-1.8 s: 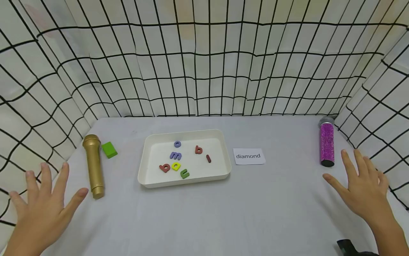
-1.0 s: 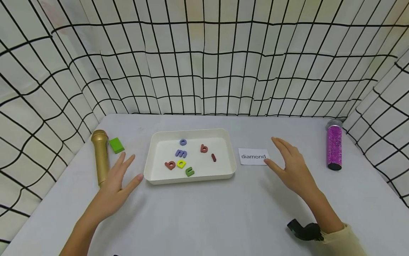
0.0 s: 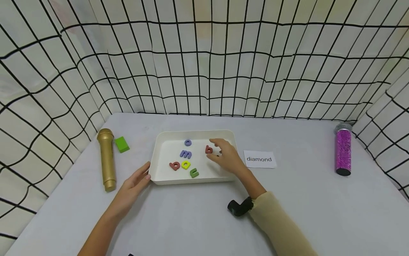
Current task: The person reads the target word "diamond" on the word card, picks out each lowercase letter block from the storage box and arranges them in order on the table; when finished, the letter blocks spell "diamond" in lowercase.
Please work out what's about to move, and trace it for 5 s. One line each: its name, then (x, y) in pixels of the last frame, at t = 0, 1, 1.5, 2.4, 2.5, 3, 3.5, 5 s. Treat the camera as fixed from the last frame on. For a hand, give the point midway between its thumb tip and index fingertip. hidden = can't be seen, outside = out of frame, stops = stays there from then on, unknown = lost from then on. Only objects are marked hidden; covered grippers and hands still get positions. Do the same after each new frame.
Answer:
reddish-brown letter d block: (209, 149) (208, 150) (209, 151) (219, 153) (223, 156) (257, 171) (253, 180) (252, 179)
right hand: (201, 147) (196, 150) (197, 151) (205, 155) (212, 158) (245, 171) (246, 180) (239, 163)

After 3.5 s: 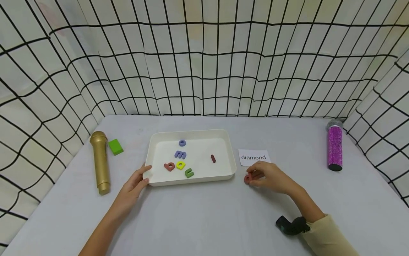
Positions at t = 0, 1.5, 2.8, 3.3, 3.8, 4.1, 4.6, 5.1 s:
dark red letter i block: (213, 159) (213, 159) (213, 162) (213, 163) (213, 161) (223, 160) (241, 158) (259, 168)
right hand: (241, 179) (233, 162) (204, 163) (203, 167) (201, 164) (203, 162) (230, 161) (249, 171)

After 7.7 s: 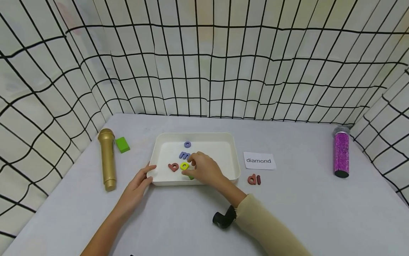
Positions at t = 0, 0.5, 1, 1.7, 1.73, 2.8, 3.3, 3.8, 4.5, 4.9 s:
yellow letter a block: (185, 166) (184, 166) (185, 165) (246, 169) (250, 169) (264, 179) stops
right hand: (178, 167) (177, 168) (178, 167) (238, 171) (241, 172) (256, 180) (255, 181) (253, 181) (208, 159) (181, 157)

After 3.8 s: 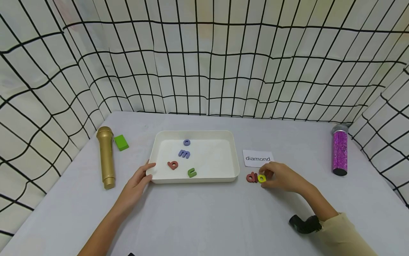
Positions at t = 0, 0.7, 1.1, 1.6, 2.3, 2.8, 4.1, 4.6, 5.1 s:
blue letter m block: (184, 154) (184, 154) (184, 154) (184, 153) (186, 155) (215, 158) (273, 179) stops
right hand: (253, 179) (207, 157) (180, 156) (178, 154) (180, 156) (209, 159) (265, 180) (261, 179) (261, 179)

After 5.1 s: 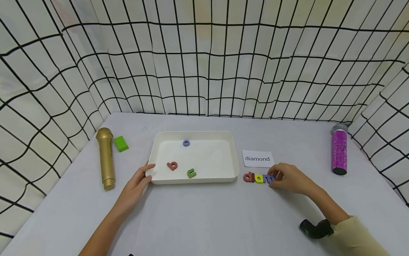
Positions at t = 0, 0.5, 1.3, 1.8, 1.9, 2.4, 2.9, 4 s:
blue letter o block: (187, 143) (187, 143) (185, 143) (188, 146) (189, 148) (195, 154) (208, 158) (281, 178)
right hand: (260, 179) (228, 154) (178, 146) (179, 147) (180, 149) (186, 155) (199, 161) (270, 179)

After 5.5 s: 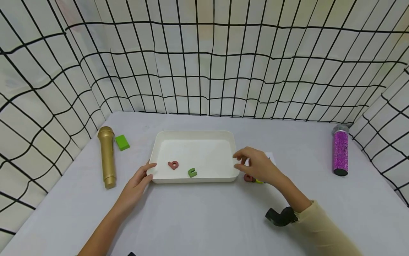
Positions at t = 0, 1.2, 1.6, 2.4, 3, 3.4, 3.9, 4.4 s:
green letter n block: (192, 172) (193, 171) (196, 169) (254, 162) (290, 177) (288, 180) stops
right hand: (227, 162) (185, 174) (187, 171) (243, 166) (279, 180) (276, 183) (274, 182) (267, 168)

